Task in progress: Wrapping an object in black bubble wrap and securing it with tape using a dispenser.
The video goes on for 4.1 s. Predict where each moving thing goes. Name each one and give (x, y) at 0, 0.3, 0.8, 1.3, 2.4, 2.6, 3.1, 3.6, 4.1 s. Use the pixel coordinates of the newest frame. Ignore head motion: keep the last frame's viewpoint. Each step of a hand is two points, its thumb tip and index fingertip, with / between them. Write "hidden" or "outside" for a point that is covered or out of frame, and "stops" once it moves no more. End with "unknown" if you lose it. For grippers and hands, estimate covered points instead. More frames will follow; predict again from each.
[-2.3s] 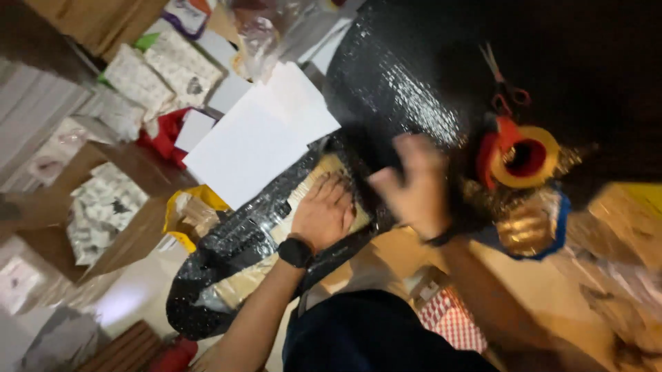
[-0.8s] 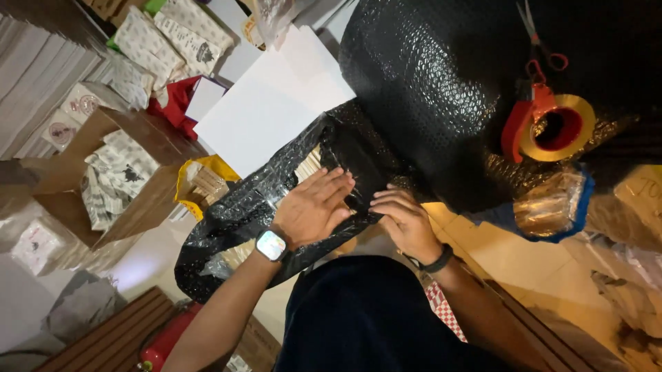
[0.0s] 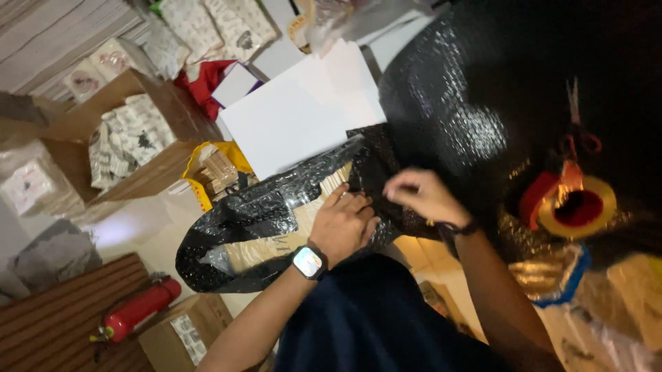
package wrapped in black bubble wrap: (288, 219) (290, 218) (288, 217) (295, 225) (283, 227) (282, 228) (282, 226) (280, 229) (294, 251)
red tape dispenser with clear tape roll: (569, 205) (569, 205) (569, 205) (569, 205) (377, 147) (381, 147) (419, 223) (451, 245) (402, 160)
left hand: (379, 216)/(371, 212) (377, 215)/(368, 209) (377, 209)/(365, 209) (380, 216)/(371, 206) (374, 214)/(367, 212) (374, 213)/(367, 212) (378, 213)/(372, 202) (376, 217)/(368, 207) (390, 249)/(389, 244)
right hand: (389, 196)/(387, 190) (370, 151)/(354, 150) (379, 181)/(362, 170) (420, 186)/(403, 174) (356, 130)/(354, 123) (359, 132)/(360, 129) (404, 219)/(401, 193) (458, 247)/(451, 203) (367, 153)/(371, 158)

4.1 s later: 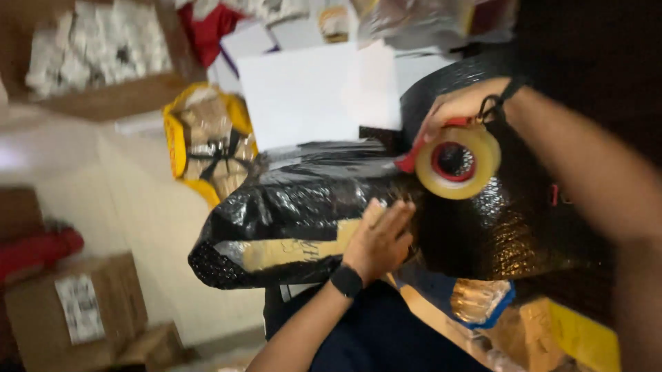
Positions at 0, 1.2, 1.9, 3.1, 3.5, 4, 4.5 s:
package wrapped in black bubble wrap: (305, 222) (326, 189) (325, 182) (338, 181) (340, 183) (363, 192) (359, 191)
red tape dispenser with clear tape roll: (452, 160) (489, 212) (423, 284) (388, 300) (412, 301) (397, 326) (395, 347)
left hand: (409, 241)/(408, 237) (413, 221)/(409, 218) (410, 212)/(406, 209) (405, 215)/(421, 204) (384, 258)/(405, 255) (404, 281)/(415, 261) (391, 280)/(377, 287)
right hand: (423, 144)/(415, 151) (479, 206)/(468, 181) (407, 291)/(418, 263) (360, 312)/(381, 293) (397, 273)/(388, 258) (369, 343)/(384, 306) (352, 347)/(384, 325)

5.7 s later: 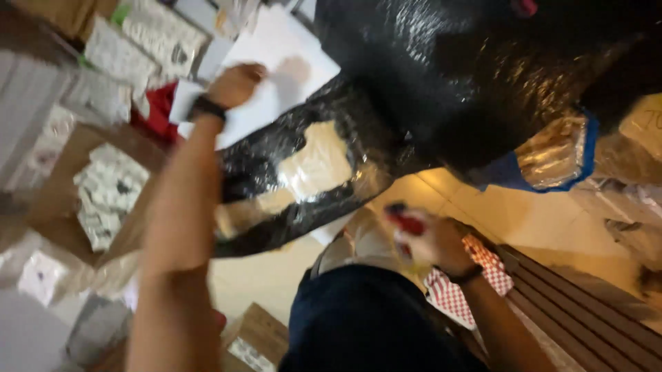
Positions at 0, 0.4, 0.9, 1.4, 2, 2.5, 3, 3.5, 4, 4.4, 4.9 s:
package wrapped in black bubble wrap: (295, 174) (270, 185) (314, 193) (319, 178) (310, 167) (305, 169) (305, 170) (296, 174) (296, 176) (301, 201) (305, 246)
red tape dispenser with clear tape roll: (408, 232) (420, 193) (383, 75) outside outside outside outside outside outside (473, 44) (275, 272)
left hand: (267, 76)/(270, 69) (172, 185)/(196, 174) (284, 294)/(259, 264) (331, 280)/(308, 253) (299, 271)/(298, 259) (297, 258)/(291, 253) (283, 255)/(278, 253) (330, 245)/(298, 251) (367, 218)/(306, 242) (367, 222)/(304, 248) (360, 233)/(312, 247)
right hand: (392, 237)/(398, 216) (449, 197)/(447, 186) (406, 74)/(390, 52) (486, 30)/outside (372, 241)/(364, 241) (361, 226)/(361, 220) (367, 221)/(364, 212) (367, 217)/(358, 213) (485, 32)/outside (500, 70)/(469, 29) (261, 299)/(248, 268)

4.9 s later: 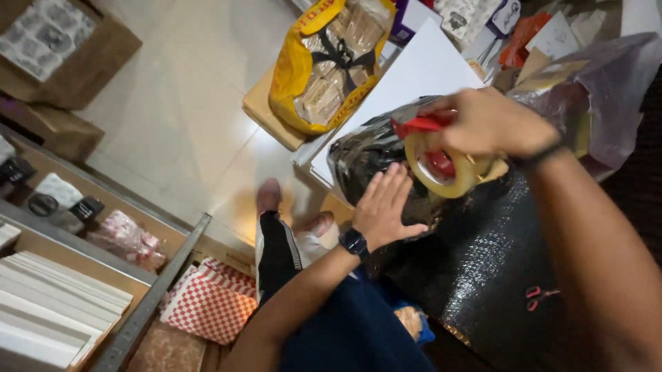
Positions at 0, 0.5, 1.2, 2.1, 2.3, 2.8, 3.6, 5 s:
package wrapped in black bubble wrap: (409, 170) (415, 171) (409, 168) (438, 156) (445, 153) (445, 152) (458, 159) (450, 163)
red tape dispenser with clear tape roll: (440, 155) (423, 123) (426, 147) (461, 223) (456, 234) (440, 215) (441, 221) (433, 307)
left hand: (429, 225)/(409, 178) (429, 226)/(415, 171) (429, 225)/(415, 178) (423, 222)/(418, 163) (435, 221)/(424, 166) (421, 215)/(414, 165) (459, 161)/(463, 128) (419, 277)/(417, 278)
right hand: (421, 141)/(419, 118) (399, 105)/(403, 89) (394, 144)/(405, 147) (461, 254)/(465, 214) (449, 262)/(456, 224) (433, 232)/(440, 206) (434, 247)/(443, 220) (436, 335)/(437, 303)

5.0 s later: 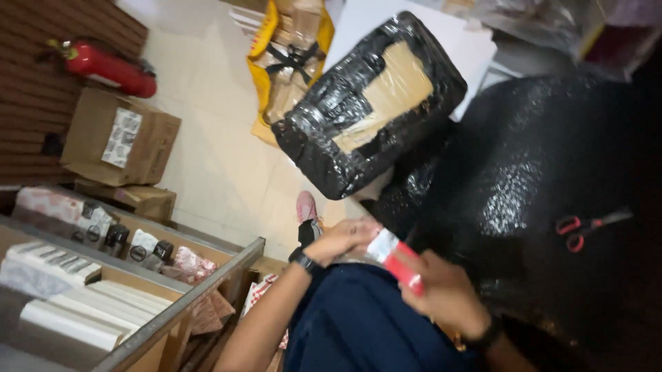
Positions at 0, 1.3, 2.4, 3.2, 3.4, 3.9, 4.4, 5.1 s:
package wrapped in black bubble wrap: (369, 105) (370, 111) (372, 104) (372, 104) (372, 104) (378, 118) (374, 119) (378, 95)
red tape dispenser with clear tape roll: (398, 260) (360, 217) (384, 216) (388, 252) (367, 192) (400, 172) (384, 180) (372, 94)
left hand: (378, 232)/(383, 235) (302, 109)/(296, 93) (378, 211)/(389, 198) (363, 212)/(359, 224) (328, 137)/(333, 151) (309, 81)/(313, 85) (306, 73)/(305, 55) (341, 114)/(340, 120)
right hand: (402, 288)/(400, 254) (359, 261)/(365, 222) (367, 231)/(376, 221) (379, 274)/(376, 245) (362, 234)/(361, 194) (394, 216)/(398, 192) (390, 209)/(402, 207) (363, 170)/(351, 134)

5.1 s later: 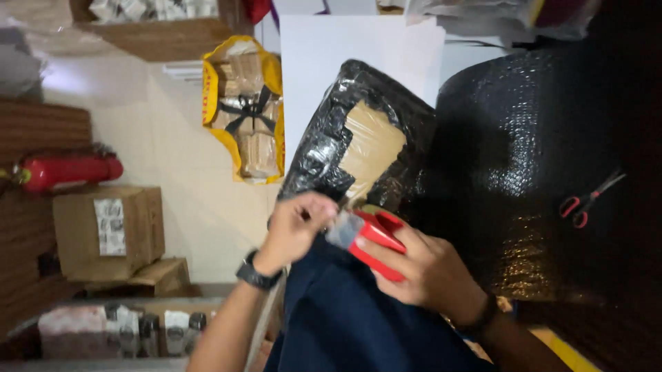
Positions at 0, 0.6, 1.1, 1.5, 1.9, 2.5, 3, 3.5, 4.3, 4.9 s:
package wrapped in black bubble wrap: (357, 150) (357, 150) (364, 158) (321, 160) (298, 132) (291, 165) (312, 158) (318, 152) (326, 142) (319, 133)
red tape dispenser with clear tape roll: (374, 243) (425, 224) (433, 215) (633, 214) (617, 206) (607, 216) stops
left hand: (335, 208)/(336, 212) (299, 136)/(299, 132) (305, 141)/(290, 112) (248, 146)/(250, 135) (209, 112)/(215, 140) (199, 161)/(216, 173) (180, 186)/(217, 179) (236, 161)/(249, 164) (259, 187)/(242, 148) (301, 191)/(287, 162)
right hand: (379, 264)/(357, 242) (430, 247)/(422, 223) (428, 220)/(433, 203) (602, 220)/(645, 207) (587, 213)/(615, 202) (387, 92)/(384, 104) (386, 120)/(388, 114) (373, 115)/(385, 88) (354, 134)/(376, 123) (510, 222)/(514, 216)

